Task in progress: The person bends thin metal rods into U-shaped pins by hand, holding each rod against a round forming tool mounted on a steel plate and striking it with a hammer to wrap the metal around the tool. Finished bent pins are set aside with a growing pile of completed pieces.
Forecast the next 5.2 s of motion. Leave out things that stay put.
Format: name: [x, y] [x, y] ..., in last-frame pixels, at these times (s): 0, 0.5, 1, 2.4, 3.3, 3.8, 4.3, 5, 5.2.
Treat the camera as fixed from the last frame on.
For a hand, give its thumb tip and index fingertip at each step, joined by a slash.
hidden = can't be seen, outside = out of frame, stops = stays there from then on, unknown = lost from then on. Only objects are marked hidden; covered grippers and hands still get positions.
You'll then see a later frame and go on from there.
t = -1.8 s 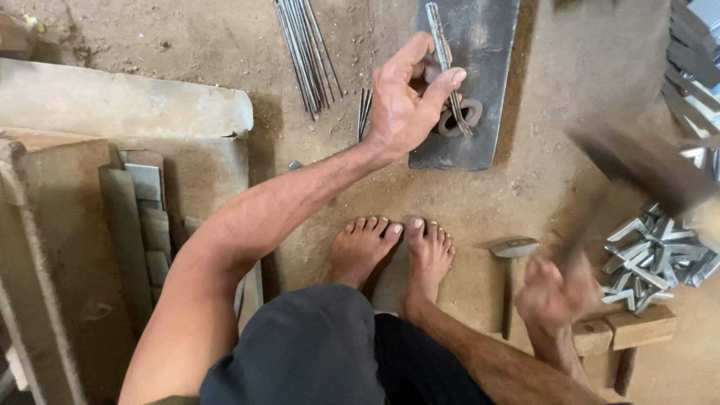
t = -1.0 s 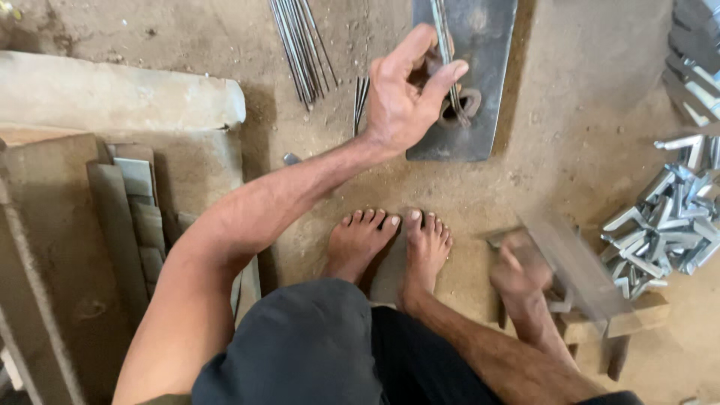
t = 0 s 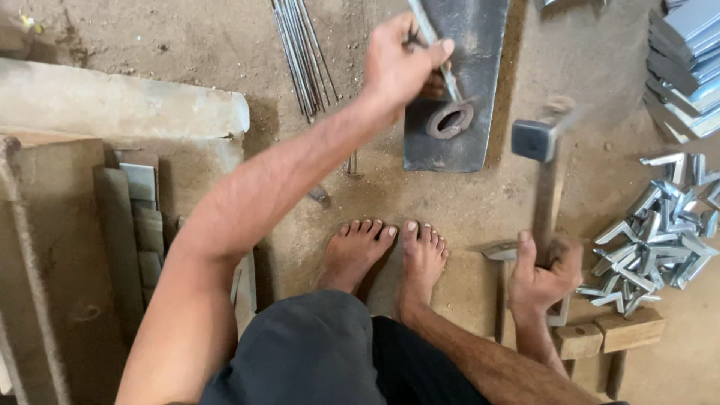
steel hammer with wooden handle: [548, 186] [495, 138] [512, 143] [505, 178] [505, 177] [505, 177] [505, 176] [522, 190] [522, 190]
bundle of thin metal rods: [434, 47] [464, 30] [470, 30] [349, 128] stops
bundle of thin metal rods: hidden hidden hidden hidden hidden [277, 50] [324, 28] [457, 108] [440, 116]
left hand: [445, 45]/[432, 47] [472, 25]/[443, 35] [475, 24]/[454, 20] [305, 40]/[275, 16] [279, 38]/[273, 39] [270, 39]/[269, 36] [328, 17]/outside [467, 137]/[479, 120] [447, 135]/[457, 115]
right hand: [520, 233]/[540, 233] [490, 205]/[519, 176] [497, 214]/[523, 187] [491, 222]/[510, 211] [491, 222]/[510, 212] [490, 221]/[509, 213] [490, 221]/[509, 209] [451, 179]/[444, 176] [437, 184]/[429, 184]

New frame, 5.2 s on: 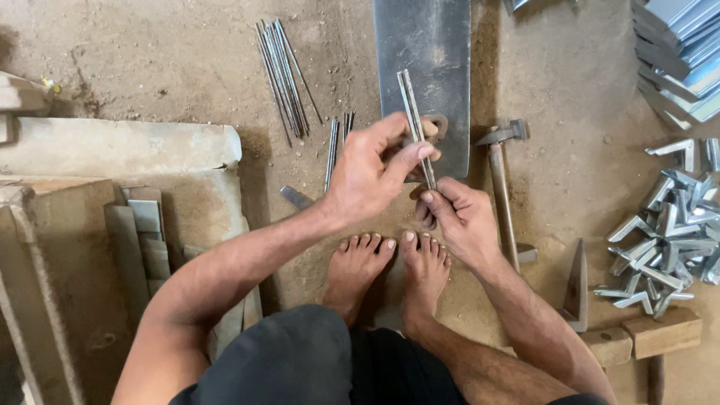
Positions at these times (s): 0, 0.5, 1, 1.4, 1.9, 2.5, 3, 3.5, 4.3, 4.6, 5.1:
steel hammer with wooden handle: [502, 194] [505, 192] [499, 205] [576, 312] [503, 190] [486, 190] [620, 325] [482, 193] [537, 216] [495, 185] [577, 320]
bundle of thin metal rods: [417, 129] [408, 85] [411, 94] [413, 97] [411, 92] [408, 92] [408, 95] [403, 88] [410, 99] stops
left hand: [422, 147]/[430, 127] [411, 82]/[405, 68] [414, 88]/[408, 74] [416, 88]/[408, 77] [419, 86]/[411, 76] [416, 92]/[406, 83] [415, 94]/[405, 87] [417, 95]/[405, 92] [420, 101]/[400, 109] stops
right hand: [425, 194]/[417, 195] [502, 236]/[516, 231] [491, 252]/[493, 255] [506, 279]/[506, 279] [494, 244]/[503, 247] [508, 248]/[526, 256] [495, 260]/[507, 255] [510, 251]/[516, 251] [523, 265]/[529, 271] [508, 248]/[521, 251] [502, 247]/[517, 251]

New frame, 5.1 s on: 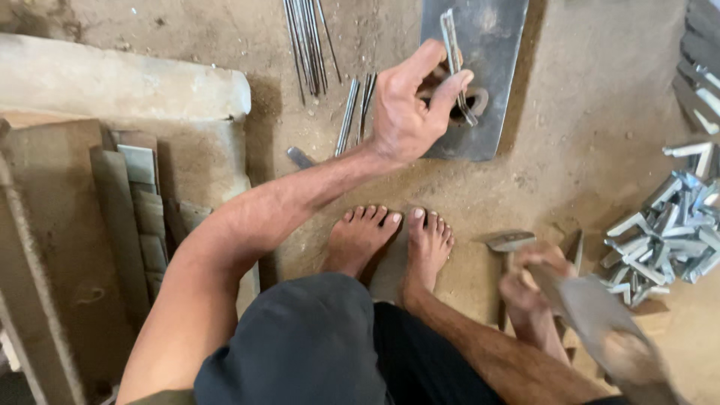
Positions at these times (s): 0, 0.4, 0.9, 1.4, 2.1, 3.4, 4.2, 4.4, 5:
steel hammer with wooden handle: [574, 309] [552, 262] [540, 184] [536, 128] [562, 170] [516, 180] [517, 179] [516, 178] [524, 184]
bundle of thin metal rods: [456, 68] [457, 68] [455, 22] [469, 8] [450, 6] hidden hidden hidden hidden
bundle of thin metal rods: hidden hidden hidden hidden hidden hidden [263, 16] [254, 9] outside
left hand: [465, 71]/[445, 76] [466, 75]/[448, 74] [460, 12]/[447, 8] outside [453, 9]/[431, 8] [279, 11]/[272, 1] outside outside [481, 33]/[486, 21]
right hand: [506, 231]/[520, 236] [504, 222]/[521, 228] [510, 225]/[533, 218] [510, 192]/[543, 166] [529, 215]/[562, 199] [505, 216]/[522, 209] [504, 217]/[521, 209] [503, 216]/[521, 207] [511, 205]/[538, 189]

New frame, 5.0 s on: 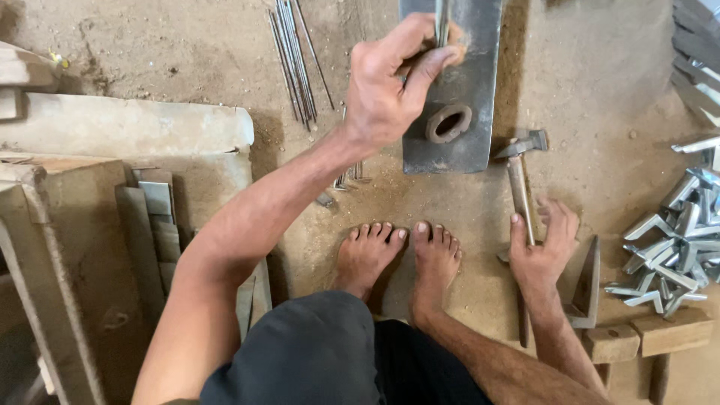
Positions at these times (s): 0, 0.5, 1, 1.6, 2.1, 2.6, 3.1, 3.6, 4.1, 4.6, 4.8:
steel hammer with wooden handle: [521, 194] [520, 207] [522, 196] [504, 197] [537, 203] [592, 304] [535, 189] [610, 343] [528, 178] [611, 359] [536, 186]
bundle of thin metal rods: [442, 25] [465, 140] [435, 80] stops
left hand: [453, 57]/[456, 46] [473, 150]/[470, 140] [442, 70]/[429, 49] [438, 71]/[424, 55] [440, 70]/[427, 58] [441, 73]/[427, 60] [442, 75]/[427, 62] [443, 75]/[428, 65] [443, 76]/[427, 70] [445, 81]/[427, 78] [448, 83]/[427, 84]
right hand: [515, 215]/[539, 197] [456, 208]/[454, 202] [520, 238]/[533, 235] [500, 238]/[510, 244] [530, 253]/[527, 257] [515, 278]/[525, 270] [516, 233]/[524, 240] [534, 274]/[543, 271] [512, 230]/[522, 239] [540, 284]/[538, 274] [519, 240]/[530, 247]

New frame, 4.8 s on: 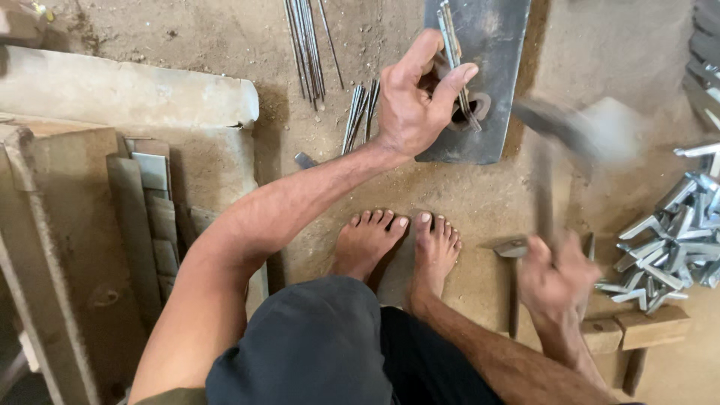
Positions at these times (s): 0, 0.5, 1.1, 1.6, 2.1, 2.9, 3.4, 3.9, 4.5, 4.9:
steel hammer with wooden handle: [546, 180] [605, 352] [511, 187] [537, 140] [567, 149] [531, 140] [533, 186] stops
bundle of thin metal rods: [456, 65] [460, 71] [464, 64] [470, 11] [471, 24] [469, 28] [378, 69] hidden hidden hidden
left hand: [471, 66]/[448, 66] [473, 69]/[445, 73] [474, 64]/[453, 69] outside outside/[457, 7] outside/[454, 17] [380, 84]/[370, 64] [326, 73]/[304, 76] [295, 32]/[284, 23] [296, 31]/[282, 20]
right hand: [520, 234]/[530, 241] [547, 287]/[544, 268] [513, 228]/[526, 236] [531, 212]/[573, 187] [527, 206]/[565, 191] [521, 198]/[559, 184] [527, 231]/[543, 215] [516, 220]/[539, 210] stops

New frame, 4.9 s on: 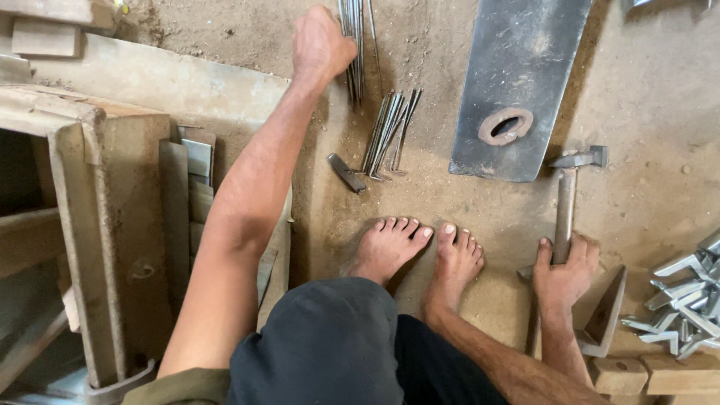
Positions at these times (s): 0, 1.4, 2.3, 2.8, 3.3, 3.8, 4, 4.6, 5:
steel hammer with wooden handle: [566, 208] [564, 210] [575, 223] [563, 208] [547, 222] [573, 254] [538, 191] [540, 211] [534, 190]
bundle of thin metal rods: hidden [544, 37] [535, 96] [500, 58] [489, 76] [491, 80] stops
left hand: [342, 37]/[331, 26] [528, 50]/[554, 26] [532, 112]/[549, 85] [507, 47]/[502, 4] [499, 69]/[490, 41] [499, 71]/[489, 46] [498, 73]/[487, 48] [501, 73]/[489, 51] [504, 74]/[493, 52]
right hand: [544, 243]/[569, 236] [549, 239]/[574, 229] [510, 193]/[524, 170] [549, 242]/[569, 236] [530, 262]/[538, 265] [537, 257]/[535, 256] [536, 249]/[546, 250] stops

